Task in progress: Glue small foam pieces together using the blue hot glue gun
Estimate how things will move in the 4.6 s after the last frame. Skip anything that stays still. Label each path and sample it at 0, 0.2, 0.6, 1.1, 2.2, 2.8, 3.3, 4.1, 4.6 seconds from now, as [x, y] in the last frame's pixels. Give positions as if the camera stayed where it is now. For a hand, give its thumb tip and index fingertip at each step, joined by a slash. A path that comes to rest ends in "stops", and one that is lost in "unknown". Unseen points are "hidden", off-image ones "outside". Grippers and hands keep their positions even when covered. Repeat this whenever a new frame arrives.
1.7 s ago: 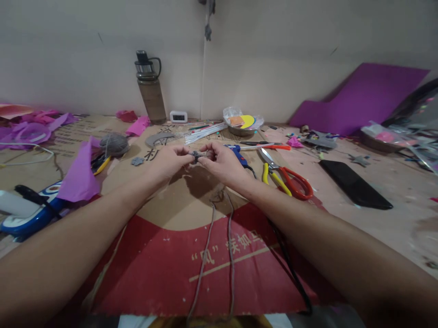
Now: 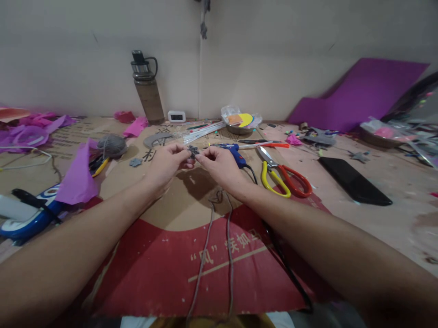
small gray foam star: [193, 152] [190, 147] [183, 142] [182, 141] [181, 143] [183, 146] [181, 145] [178, 142] [181, 142]
blue hot glue gun: [233, 151] [233, 151] [233, 151] [228, 151] hidden [214, 138] [213, 140] [222, 138] [226, 145]
length of gray yarn: [218, 199] [218, 199] [212, 210] [207, 200] stops
left hand: [194, 153]/[189, 153] [190, 148]/[186, 148] [181, 145]/[180, 146] [180, 143]/[180, 143] [178, 146]/[180, 146] [181, 144]/[180, 147] [180, 143]/[178, 147] [177, 142]/[175, 145] [180, 145]/[179, 144]
right hand: [196, 155]/[200, 162] [196, 157]/[198, 166] [185, 172]/[193, 184] [231, 158]/[238, 157] unknown

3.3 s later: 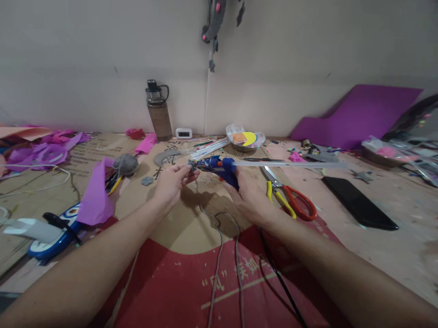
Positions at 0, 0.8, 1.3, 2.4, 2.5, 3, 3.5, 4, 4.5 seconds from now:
blue hot glue gun: [224, 168] [231, 162] [235, 173] stops
left hand: [192, 166]/[190, 169] [189, 164]/[187, 167] [192, 168]/[191, 167] [199, 167]/[197, 166] [198, 167]/[196, 166] [196, 168]/[195, 169] [198, 170]/[197, 172] [200, 169]/[199, 172] [200, 173]/[197, 176]
right hand: [226, 182]/[221, 170] [230, 173]/[230, 170] [196, 174]/[206, 166] [200, 167]/[200, 172] [200, 167]/[200, 173] [199, 169]/[199, 176] [200, 170]/[198, 170] [203, 171]/[204, 172] [201, 174]/[203, 176]

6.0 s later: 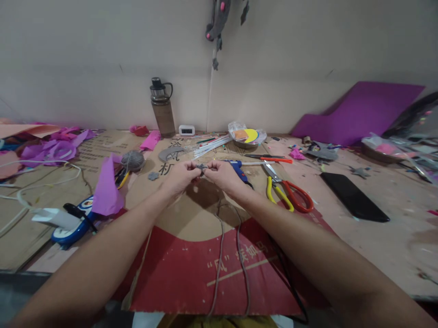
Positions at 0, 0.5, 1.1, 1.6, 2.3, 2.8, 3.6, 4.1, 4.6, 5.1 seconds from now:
small gray foam star: [203, 169] [201, 169] [194, 164] [190, 161] [199, 165] [189, 161] [186, 156] [186, 154] [189, 151] [189, 152]
scissors with yellow and red handles: [283, 189] [283, 189] [283, 189] [283, 189] [283, 189] [283, 189] [303, 196] [316, 200] [230, 194] [214, 188]
length of gray yarn: [220, 210] [221, 210] [223, 208] [237, 213] [250, 220] [255, 214] [240, 208] [241, 209] [201, 194] [199, 181]
left hand: [202, 172]/[200, 172] [201, 168]/[198, 171] [192, 164]/[190, 166] [189, 162]/[187, 162] [197, 164]/[196, 164] [186, 160]/[187, 161] [185, 156]/[185, 157] [187, 155]/[185, 155] [190, 154]/[186, 156] [190, 153]/[187, 155]
right hand: [203, 170]/[206, 172] [203, 165]/[208, 172] [206, 169]/[210, 175] [226, 159]/[231, 164] [248, 159]/[252, 163] [255, 158]/[254, 163] unknown

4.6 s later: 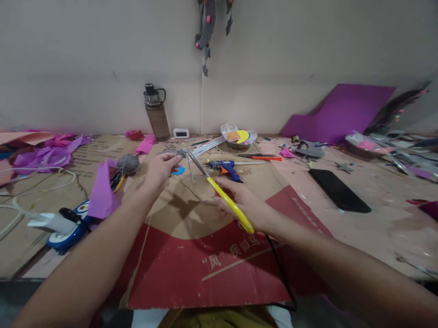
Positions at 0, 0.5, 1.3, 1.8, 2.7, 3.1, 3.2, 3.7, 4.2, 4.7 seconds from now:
small gray foam star: [183, 154] [182, 155] [185, 155] [184, 154] [187, 157] [184, 157] [172, 152] [184, 151] [181, 152] [187, 154]
scissors with yellow and red handles: [220, 192] [207, 188] [210, 184] [211, 184] [211, 185] [211, 186] [207, 195] [209, 220] stops
length of gray yarn: [195, 194] [192, 182] [197, 182] [198, 181] [198, 179] hidden hidden hidden hidden [245, 219]
left hand: [183, 156]/[180, 158] [183, 156]/[181, 157] [187, 159]/[187, 161] [185, 155]/[185, 158] [187, 158]/[186, 161] [181, 160]/[181, 161] [172, 156]/[171, 158] [184, 155]/[180, 157] [181, 156]/[176, 156] [186, 157]/[186, 160]
right hand: [214, 199]/[205, 188] [210, 193]/[205, 176] [215, 189]/[209, 170] [217, 187]/[211, 168] [216, 187]/[212, 171] [216, 190]/[211, 173] [211, 199]/[203, 184] [206, 184]/[201, 172] [190, 195]/[190, 201] [226, 171]/[232, 172]

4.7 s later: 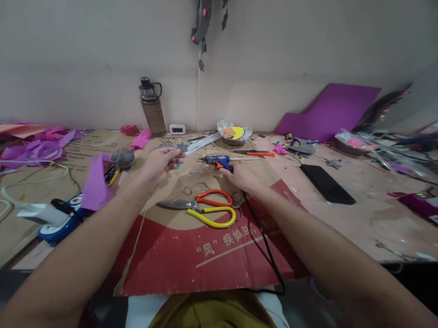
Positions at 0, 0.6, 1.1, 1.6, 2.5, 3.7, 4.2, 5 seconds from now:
small gray foam star: [183, 148] [187, 155] [189, 157] [193, 160] stops
blue hot glue gun: [222, 162] [230, 143] [228, 150] [227, 153] [225, 159] stops
left hand: [181, 151]/[181, 153] [187, 156]/[185, 160] [189, 160]/[187, 164] [193, 164]/[191, 167] stops
right hand: [221, 165]/[227, 166] [231, 157]/[231, 154] [226, 163]/[229, 156] unknown

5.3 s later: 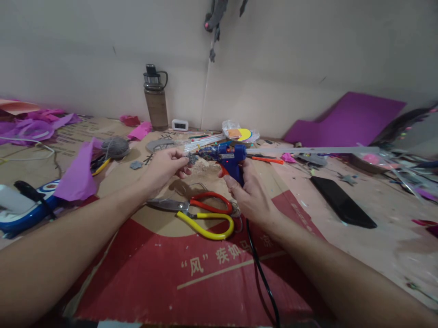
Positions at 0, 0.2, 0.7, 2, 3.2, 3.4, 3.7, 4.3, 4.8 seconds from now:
small gray foam star: [192, 159] [193, 161] [191, 158] [211, 176] [214, 175] [213, 174] [215, 176] [211, 178] [213, 175]
blue hot glue gun: [230, 157] [229, 157] [235, 153] [250, 169] stops
left hand: [192, 161]/[188, 163] [193, 161]/[189, 162] [188, 159]/[187, 161] [209, 177]/[207, 175] [212, 174]/[206, 180] [212, 174]/[206, 180] [214, 180]/[210, 182] [209, 177]/[205, 177] [214, 174]/[208, 177]
right hand: [226, 175]/[224, 164] [225, 175]/[224, 165] [230, 169]/[233, 164] [215, 173]/[214, 175] [217, 174]/[219, 174] [214, 177]/[218, 172] [211, 178]/[220, 181] [215, 174]/[219, 178] [214, 178]/[218, 177]

